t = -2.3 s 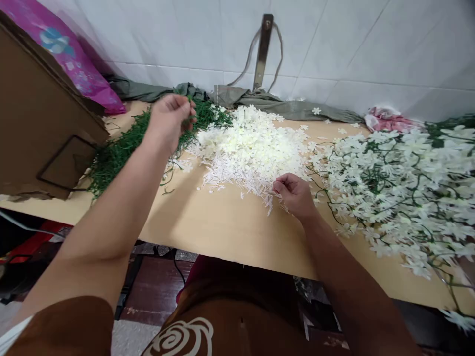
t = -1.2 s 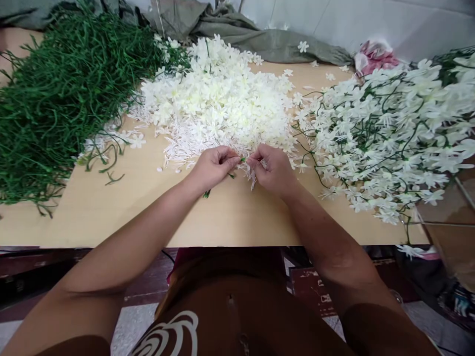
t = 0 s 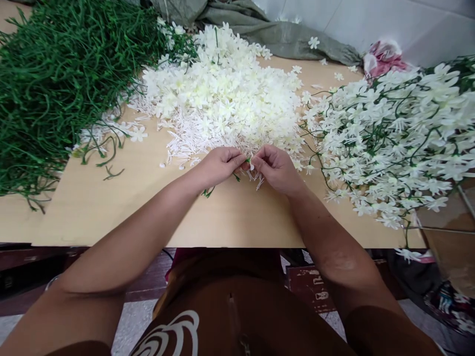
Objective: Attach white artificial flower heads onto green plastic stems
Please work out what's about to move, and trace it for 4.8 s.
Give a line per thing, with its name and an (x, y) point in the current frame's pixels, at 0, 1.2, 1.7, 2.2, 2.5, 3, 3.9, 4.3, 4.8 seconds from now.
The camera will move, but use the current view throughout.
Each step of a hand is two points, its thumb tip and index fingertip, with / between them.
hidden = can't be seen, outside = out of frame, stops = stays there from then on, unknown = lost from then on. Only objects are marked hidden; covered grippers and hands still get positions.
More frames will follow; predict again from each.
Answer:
green plastic stem: (232, 171) (231, 176) (232, 172) (242, 158) (245, 153) (243, 137) (258, 152) (204, 137) (221, 152)
white artificial flower head: (252, 162) (246, 165) (259, 157) (273, 151) (281, 148) (292, 144) (285, 147) (233, 136) (246, 152)
left hand: (247, 158)/(243, 170) (239, 165)/(237, 175) (249, 161)/(247, 169) (236, 167)/(251, 157) (242, 151)/(243, 153) (230, 135)/(224, 138) (256, 159)/(262, 161) (207, 103)/(189, 114) (234, 120)/(218, 141)
right hand: (245, 160)/(257, 166) (242, 164)/(252, 169) (257, 154)/(262, 159) (256, 151)/(261, 158) (264, 146)/(266, 155) (274, 135)/(277, 150) (271, 142)/(270, 155) (247, 176)/(247, 169) (275, 156)/(274, 159)

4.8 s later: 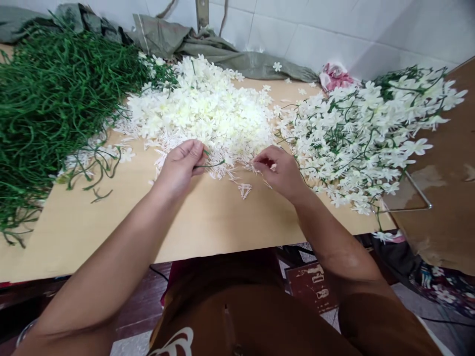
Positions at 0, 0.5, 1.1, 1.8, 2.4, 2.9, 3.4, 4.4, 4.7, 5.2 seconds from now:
green plastic stem: (206, 164) (212, 163) (207, 169) (205, 174) (208, 177) (208, 179) (207, 178) (204, 187) (210, 180) (213, 180)
white artificial flower head: (228, 162) (228, 158) (225, 172) (217, 190) (222, 189) (221, 191) (220, 190) (215, 204) (226, 188) (229, 185)
white artificial flower head: hidden hidden (250, 136) (226, 157) (223, 157) (221, 163) (225, 158) (230, 165) (232, 160) (225, 162)
left hand: (213, 137)/(202, 155) (221, 152)/(209, 156) (218, 147)/(208, 152) (225, 159)/(213, 159) (223, 167)/(221, 166) (222, 167)/(220, 170) (219, 164)/(221, 161) (222, 170)/(219, 168) (225, 155)/(212, 164) (227, 152)/(214, 168)
right hand: (255, 163)/(255, 166) (245, 138)/(238, 134) (247, 136)/(250, 137) (225, 153)/(230, 153) (227, 155)/(230, 158) (222, 159)/(228, 166) (224, 155)/(234, 155) (221, 177)/(237, 171) (226, 169)/(239, 166) (221, 166)/(235, 170)

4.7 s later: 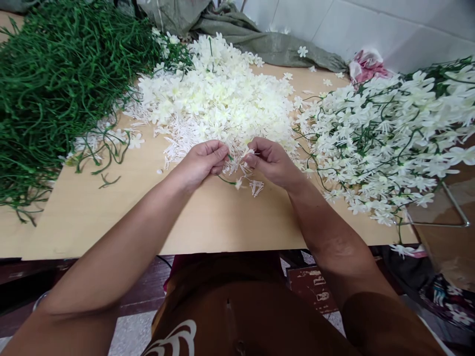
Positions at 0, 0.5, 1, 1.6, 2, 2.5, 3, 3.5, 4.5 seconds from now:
white artificial flower head: (248, 153) (240, 156) (236, 154) (238, 158) (239, 162) (240, 166) (241, 161) (239, 158) (236, 157)
left hand: (241, 147)/(225, 157) (243, 145)/(226, 161) (237, 143)/(227, 161) (240, 153)/(225, 169) (237, 160)/(224, 172) (240, 160)/(224, 174) (244, 154)/(227, 170) (243, 148)/(226, 167) (241, 154)/(226, 168)
right hand: (242, 164)/(254, 160) (237, 159)/(249, 165) (234, 156)/(247, 165) (230, 165)/(243, 168) (227, 176)/(244, 170) (230, 180)/(242, 171) (228, 176)/(242, 167) (231, 165)/(240, 163) (224, 168)/(238, 166)

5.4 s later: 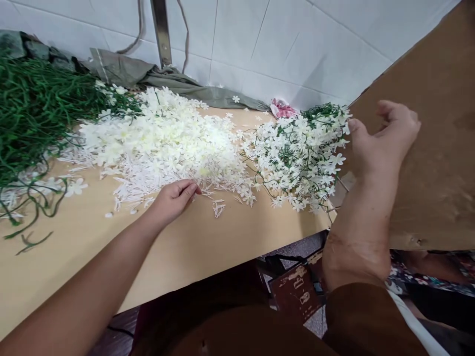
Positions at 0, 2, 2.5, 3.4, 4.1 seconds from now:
green plastic stem: hidden (124, 148) (175, 164) (171, 181) (177, 183)

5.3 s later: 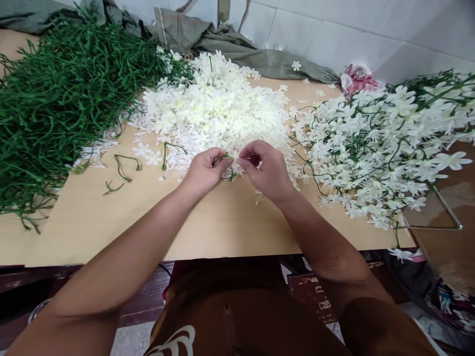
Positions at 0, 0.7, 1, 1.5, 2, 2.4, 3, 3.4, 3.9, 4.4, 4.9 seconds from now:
green plastic stem: (227, 166) (230, 172) (228, 169) (229, 172) (229, 175) stops
left hand: (233, 160)/(226, 165) (233, 166)/(233, 169) (231, 161)/(229, 160) (237, 159)/(230, 161) (231, 162)/(225, 170) (240, 163)/(227, 171) (240, 161)/(226, 170) (237, 161)/(225, 168) (244, 163)/(229, 171) (242, 165)/(231, 175) (242, 156)/(222, 175)
right hand: (240, 160)/(241, 160) (240, 159)/(238, 161) (237, 158)/(239, 158) (229, 160)/(235, 162) (229, 163)/(235, 161) (237, 161)/(239, 163) (237, 162)/(238, 165) (237, 161)/(237, 166) (224, 173)/(236, 169) (237, 162)/(246, 172) (239, 158)/(249, 171)

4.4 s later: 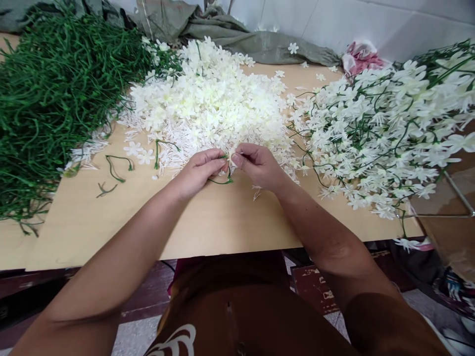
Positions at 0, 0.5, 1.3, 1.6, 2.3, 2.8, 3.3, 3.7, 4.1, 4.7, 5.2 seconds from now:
left hand: (235, 160)/(225, 171) (234, 149)/(216, 170) (235, 151)/(217, 172) (235, 151)/(218, 172) (234, 150)/(219, 170) (234, 148)/(222, 169) (236, 150)/(223, 169) (235, 152)/(222, 171) (233, 152)/(221, 170) (233, 155)/(218, 172) (228, 154)/(220, 171)
right hand: (228, 156)/(240, 167) (230, 152)/(244, 165) (225, 157)/(238, 170) (222, 159)/(233, 172) (223, 164)/(238, 169) (228, 151)/(235, 169) (228, 151)/(239, 170) (225, 153)/(231, 171) (227, 158)/(240, 170) (229, 166)/(240, 173) (229, 162)/(237, 169)

